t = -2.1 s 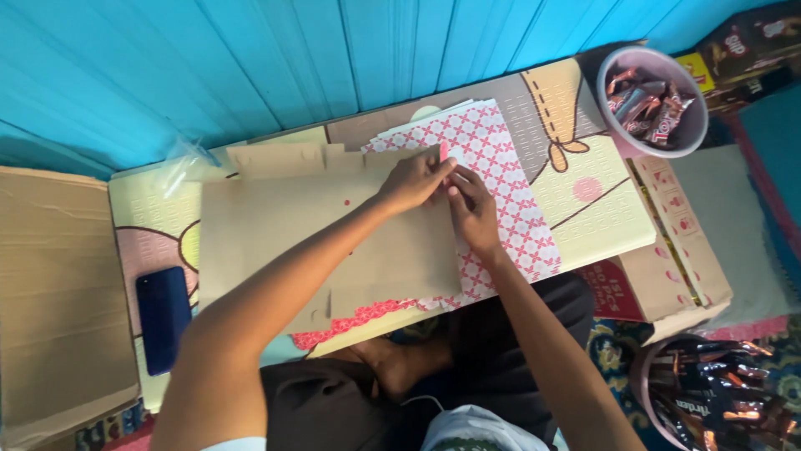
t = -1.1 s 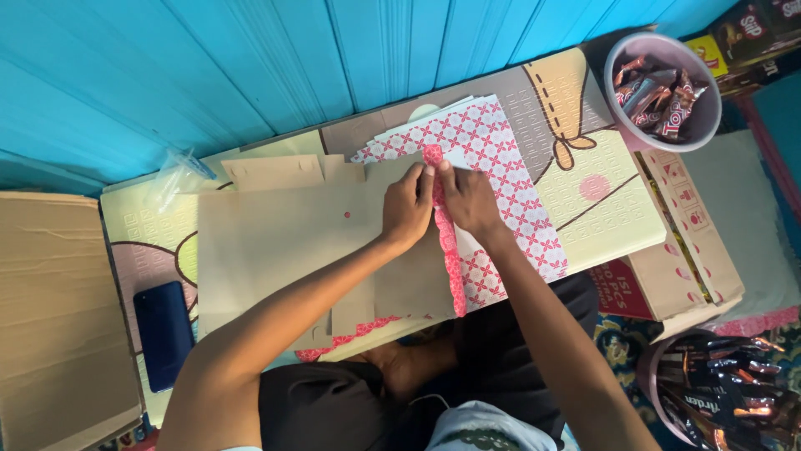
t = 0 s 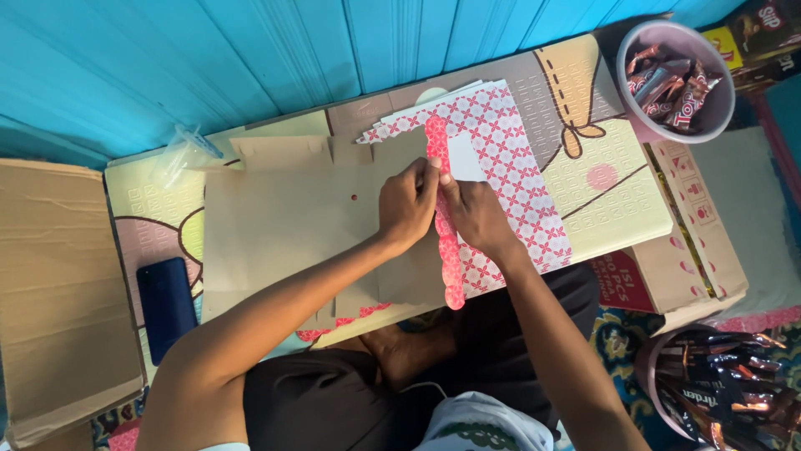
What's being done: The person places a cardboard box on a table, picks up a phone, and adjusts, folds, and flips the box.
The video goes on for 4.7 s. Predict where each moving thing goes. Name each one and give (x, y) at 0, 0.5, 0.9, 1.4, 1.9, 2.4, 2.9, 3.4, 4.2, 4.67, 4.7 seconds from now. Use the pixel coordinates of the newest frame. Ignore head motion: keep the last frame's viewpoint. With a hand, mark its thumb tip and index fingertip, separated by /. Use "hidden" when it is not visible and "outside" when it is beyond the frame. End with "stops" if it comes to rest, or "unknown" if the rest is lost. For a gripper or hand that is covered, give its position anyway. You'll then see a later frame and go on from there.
left hand: (434, 162)/(429, 187) (433, 159)/(427, 188) (438, 156)/(427, 190) (436, 158)/(427, 193) (442, 163)/(429, 196) (439, 167)/(429, 198) (435, 176)/(429, 205) (432, 181)/(427, 210) (442, 204)/(439, 241) (443, 213)/(437, 248) (442, 214)/(437, 248)
right hand: (445, 175)/(453, 220) (444, 190)/(457, 236) (441, 202)/(456, 248) (445, 212)/(459, 258) (446, 222)/(463, 268) (441, 231)/(462, 270) (445, 223)/(462, 263) (451, 204)/(457, 249) (451, 186)/(460, 231) (453, 167)/(458, 215) (452, 164)/(458, 213)

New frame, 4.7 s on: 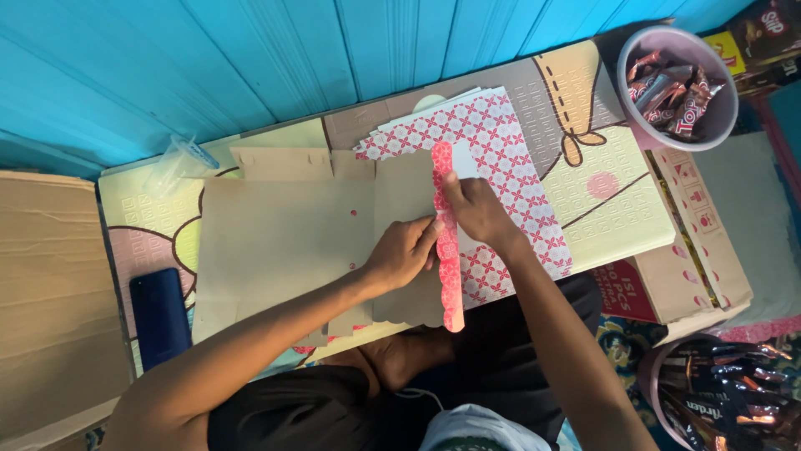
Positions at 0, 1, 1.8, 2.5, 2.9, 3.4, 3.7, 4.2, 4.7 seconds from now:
left hand: (440, 220)/(435, 254) (441, 282)/(458, 258) (445, 276)/(459, 252) (447, 277)/(460, 252) (446, 279)/(459, 253) (446, 279)/(459, 253) (447, 278)/(459, 253) (450, 278)/(457, 248) (450, 277)/(464, 232)
right hand: (450, 171)/(456, 218) (489, 308)/(490, 292) (475, 287)/(471, 279) (469, 284)/(467, 279) (468, 282)/(465, 280) (470, 275)/(465, 278) (473, 272)/(465, 277) (469, 274)/(468, 271) (472, 279)/(473, 274)

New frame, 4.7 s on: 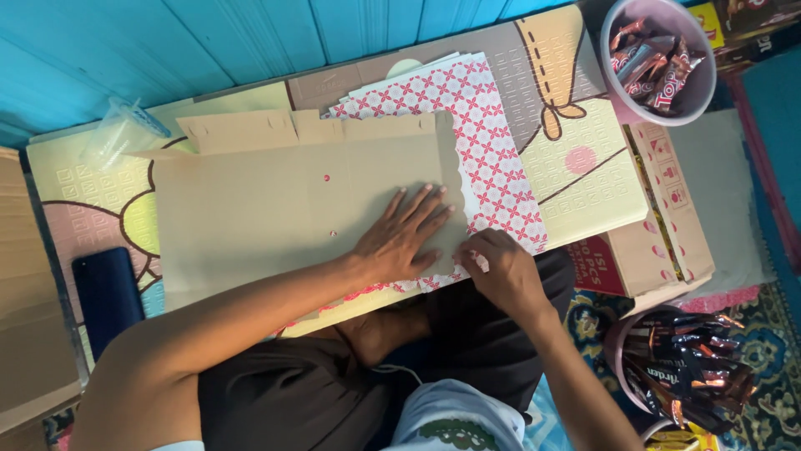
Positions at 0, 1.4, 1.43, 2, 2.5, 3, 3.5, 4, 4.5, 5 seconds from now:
left hand: (438, 257)/(453, 210) (450, 232)/(449, 229) (450, 231)/(449, 228) (453, 233)/(451, 238) (452, 233)/(449, 237) (453, 231)/(449, 237) (453, 229)/(448, 236) (451, 229)/(446, 235) (452, 231)/(446, 237) (455, 242)/(455, 233)
right hand: (461, 258)/(462, 253) (458, 238)/(472, 218) (457, 239)/(471, 219) (448, 241)/(467, 263) (448, 246)/(466, 263) (453, 246)/(461, 264) (456, 243)/(460, 267) (456, 249)/(465, 267) (457, 246)/(461, 266) (483, 178)/(482, 194)

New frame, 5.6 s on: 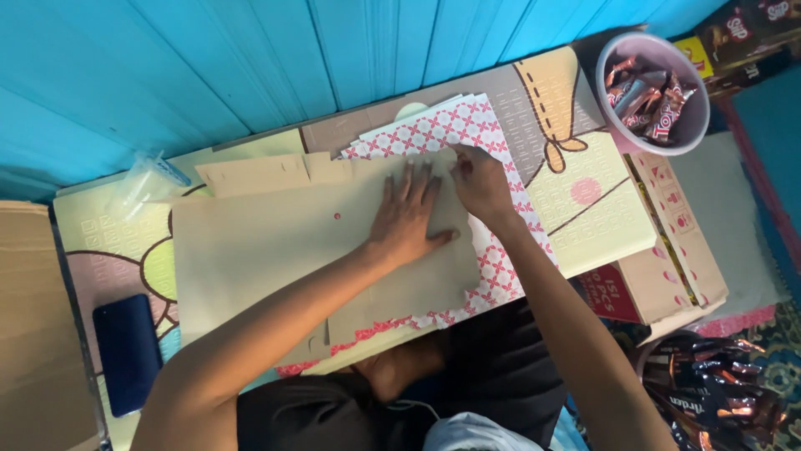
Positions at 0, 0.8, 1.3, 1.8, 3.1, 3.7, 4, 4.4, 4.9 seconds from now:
left hand: (456, 235)/(440, 179) (454, 239)/(436, 177) (452, 241)/(444, 180) (450, 240)/(442, 181) (448, 240)/(440, 183) (448, 241)/(439, 183) (447, 240)/(439, 183) (458, 218)/(438, 183) (449, 189)/(440, 183)
right hand: (456, 165)/(453, 147) (461, 169)/(452, 166) (475, 214)/(467, 196) (467, 311)/(461, 271) (465, 293)/(462, 289) (461, 284)/(464, 274) (461, 284)/(463, 276) (462, 286)/(467, 254) (462, 287)/(457, 259)

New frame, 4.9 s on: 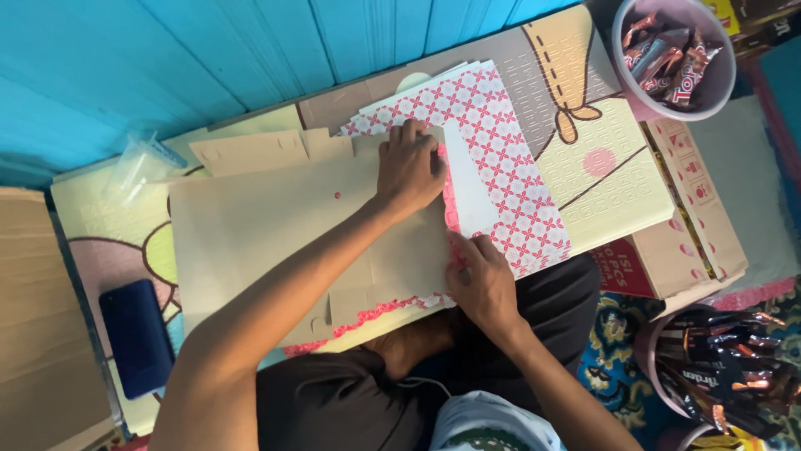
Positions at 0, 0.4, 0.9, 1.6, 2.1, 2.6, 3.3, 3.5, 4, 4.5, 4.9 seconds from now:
flat cardboard box blank with red scalloped edge: (318, 231) (322, 228) (328, 223) (316, 220) (311, 227) (325, 227) (327, 223) (329, 226) (339, 222) stops
left hand: (442, 161)/(433, 156) (439, 163)/(431, 158) (450, 172)/(445, 148) (455, 184)/(441, 141) (375, 278)/(375, 249) (324, 314)/(319, 286) (328, 313)/(319, 284) (329, 311)/(323, 281) (385, 300)/(382, 260) (415, 289)/(414, 231) (415, 290)/(414, 228)
right hand: (456, 262)/(450, 234) (450, 262)/(453, 236) (490, 252)/(486, 237) (480, 285)/(478, 263) (455, 286)/(446, 277) (463, 280)/(459, 273) (466, 274)/(457, 269) (459, 277)/(454, 268) (459, 265)/(456, 262) (427, 275)/(419, 271) (433, 269)/(419, 274)

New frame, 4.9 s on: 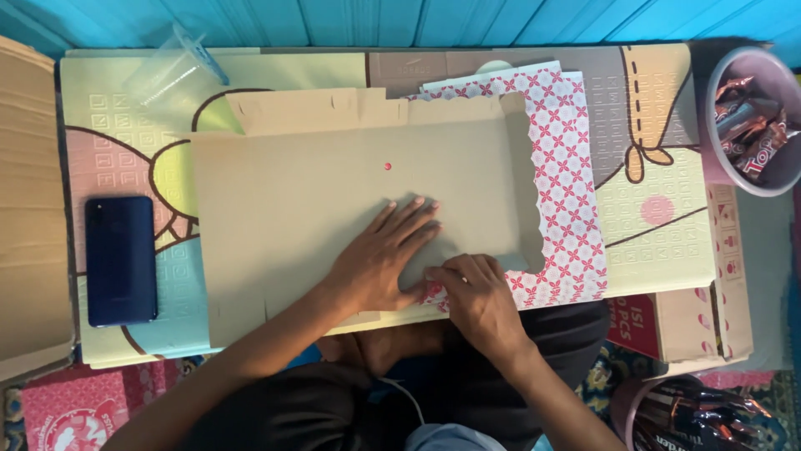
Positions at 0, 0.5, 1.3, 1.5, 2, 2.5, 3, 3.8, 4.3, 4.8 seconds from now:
right hand: (448, 276)/(431, 277) (451, 279)/(449, 275) (474, 281)/(482, 270) (484, 279)/(489, 269) (498, 274)/(506, 270) (498, 275)/(499, 269) (470, 277)/(469, 274) (443, 284)/(438, 287) (455, 280)/(456, 277) (478, 275)/(476, 270)

